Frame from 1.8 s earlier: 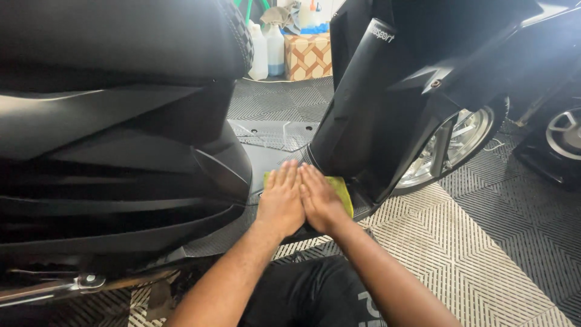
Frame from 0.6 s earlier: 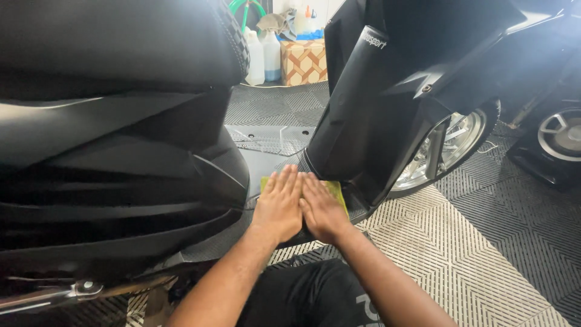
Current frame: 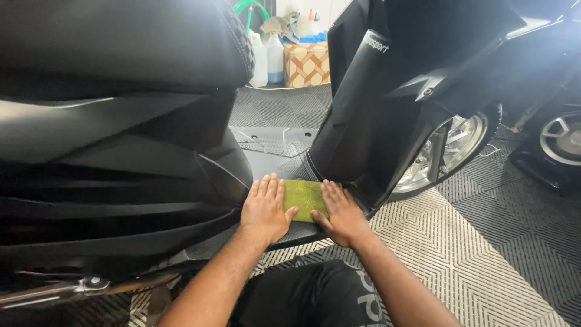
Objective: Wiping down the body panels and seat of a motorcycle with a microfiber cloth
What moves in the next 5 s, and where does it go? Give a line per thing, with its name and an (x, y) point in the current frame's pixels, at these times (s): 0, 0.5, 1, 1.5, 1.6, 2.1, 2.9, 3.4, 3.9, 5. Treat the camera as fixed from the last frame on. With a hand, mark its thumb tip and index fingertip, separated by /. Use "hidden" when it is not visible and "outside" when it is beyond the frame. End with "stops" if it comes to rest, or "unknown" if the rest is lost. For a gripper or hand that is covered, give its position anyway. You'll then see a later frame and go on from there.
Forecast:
green microfiber cloth: (304, 200) (301, 202) (295, 202) (209, 175) (207, 172) (194, 167) (204, 165) (177, 155) (213, 132) (153, 187)
left hand: (298, 209)/(281, 182) (291, 220)/(278, 187) (271, 203)/(274, 195) (162, 200)/(171, 158) (147, 201)/(161, 155) (144, 203)/(127, 154) (153, 198)/(171, 158) (125, 196)/(149, 152) (176, 165)/(189, 121) (124, 251)/(90, 198)
right hand: (311, 214)/(322, 187) (304, 226)/(314, 191) (291, 220)/(287, 198) (180, 208)/(203, 157) (172, 208)/(196, 153) (146, 201)/(153, 146) (186, 176)/(181, 147) (168, 167)/(159, 137) (199, 139)/(207, 103) (112, 227)/(102, 187)

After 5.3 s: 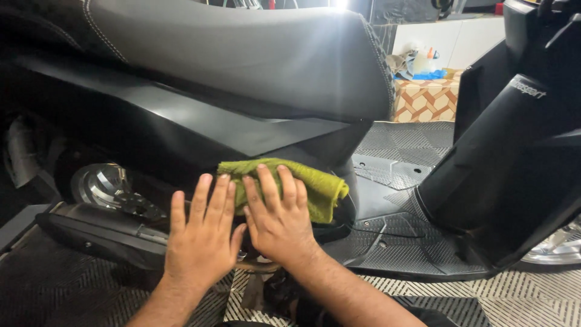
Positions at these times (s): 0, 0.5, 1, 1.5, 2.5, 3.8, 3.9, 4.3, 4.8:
green microfiber cloth: (282, 189) (282, 195) (297, 196) (278, 195) (264, 203) (226, 195) (228, 194) (257, 217) (229, 181)
left hand: (245, 227)/(233, 184) (248, 222)/(240, 177) (263, 223)/(261, 181) (245, 216)/(240, 177) (235, 230)/(229, 186) (208, 228)/(196, 183) (218, 231)/(198, 186) (253, 253)/(238, 206) (222, 224)/(194, 175)
right hand: (246, 207)/(247, 178) (245, 208)/(248, 177) (263, 213)/(273, 181) (242, 204)/(247, 171) (233, 207)/(238, 179) (202, 208)/(194, 177) (205, 208)/(201, 177) (247, 227)/(241, 200) (201, 194)/(189, 166)

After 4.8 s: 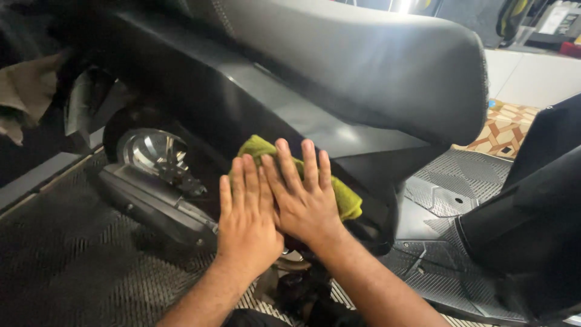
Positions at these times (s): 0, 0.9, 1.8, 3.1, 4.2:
green microfiber cloth: (296, 179) (350, 159) (295, 106) (195, 68) (160, 42)
left hand: (276, 220)/(263, 165) (359, 200)/(370, 124) (242, 149)/(250, 73) (189, 71)/(179, 10) (117, 33)/outside
right hand: (268, 187)/(263, 157) (354, 164)/(370, 124) (248, 120)/(257, 76) (196, 93)/(180, 36) (139, 86)/(115, 7)

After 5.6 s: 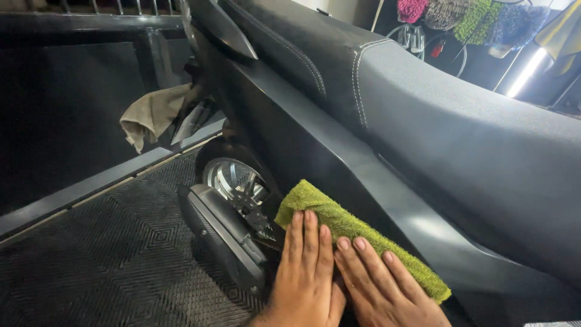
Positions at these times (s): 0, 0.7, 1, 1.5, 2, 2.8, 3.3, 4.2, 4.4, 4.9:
green microfiber cloth: (356, 243) (318, 158) (317, 154) (343, 217) (315, 154) (296, 109) (293, 114) (423, 251) (433, 264) (448, 283)
left hand: (336, 280)/(327, 229) (295, 197)/(281, 136) (298, 188)/(281, 134) (331, 253)/(307, 198) (313, 192)/(278, 135) (279, 110)/(276, 72) (275, 143)/(274, 83) (428, 299)/(459, 231) outside/(476, 257) (480, 280)/(486, 259)
right hand: (357, 296)/(335, 251) (310, 228)/(290, 161) (309, 216)/(289, 158) (337, 272)/(315, 222) (308, 226)/(287, 158) (274, 171)/(273, 84) (287, 175)/(278, 98) (429, 303)/(424, 268) (445, 319)/(434, 286) (420, 325)/(432, 295)

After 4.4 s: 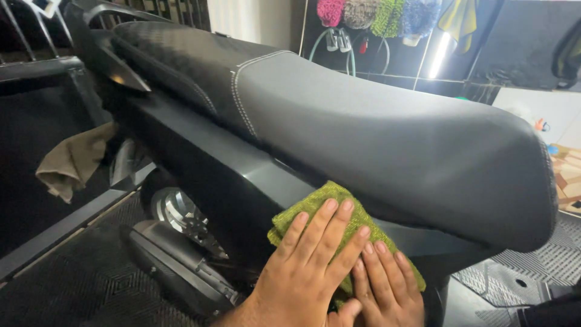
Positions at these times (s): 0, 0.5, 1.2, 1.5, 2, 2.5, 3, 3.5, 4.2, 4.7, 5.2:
green microfiber cloth: (345, 243) (361, 257) (404, 149) (365, 143) (283, 107) (285, 88) (321, 87) (360, 99) (392, 116) (381, 119) (286, 111)
left hand: (364, 302)/(368, 229) (366, 249)/(373, 229) (465, 163)/(483, 115) (439, 136)/(418, 77) (327, 53)/(306, 80) (330, 43)/(296, 64) (370, 52)/(334, 61) (402, 59)/(366, 70) (456, 64)/(410, 86) (456, 54)/(379, 81) (326, 77)/(280, 60)
right hand: (365, 290)/(354, 263) (355, 302)/(361, 271) (393, 203)/(426, 148) (355, 173)/(364, 108) (287, 110)/(272, 99) (294, 90)/(288, 87) (332, 88)/(321, 87) (366, 96)/(359, 93) (403, 116)/(406, 111) (375, 123)/(386, 122) (285, 117)/(268, 67)

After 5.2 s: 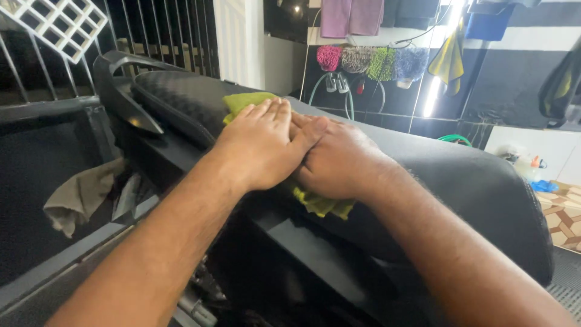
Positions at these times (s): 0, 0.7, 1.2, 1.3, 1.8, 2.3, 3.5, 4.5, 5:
green microfiber cloth: (287, 153) (279, 128) (319, 130) (323, 132) (409, 145) (458, 171) (507, 213) (437, 208) (402, 200)
left hand: (325, 123)/(283, 105) (306, 81)/(273, 87) (326, 92)/(305, 104) (332, 95)/(310, 105) (416, 95)/(376, 111) (489, 113)/(436, 132) outside/(549, 191) (484, 279)/(467, 192) (445, 265)/(420, 179)
right hand: (287, 158)/(271, 113) (275, 130)/(280, 137) (343, 168)/(342, 170) (356, 180)/(354, 181) (401, 146)/(397, 149) (456, 148)/(448, 151) (497, 244)/(540, 198) (449, 259)/(465, 213) (412, 247)/(418, 201)

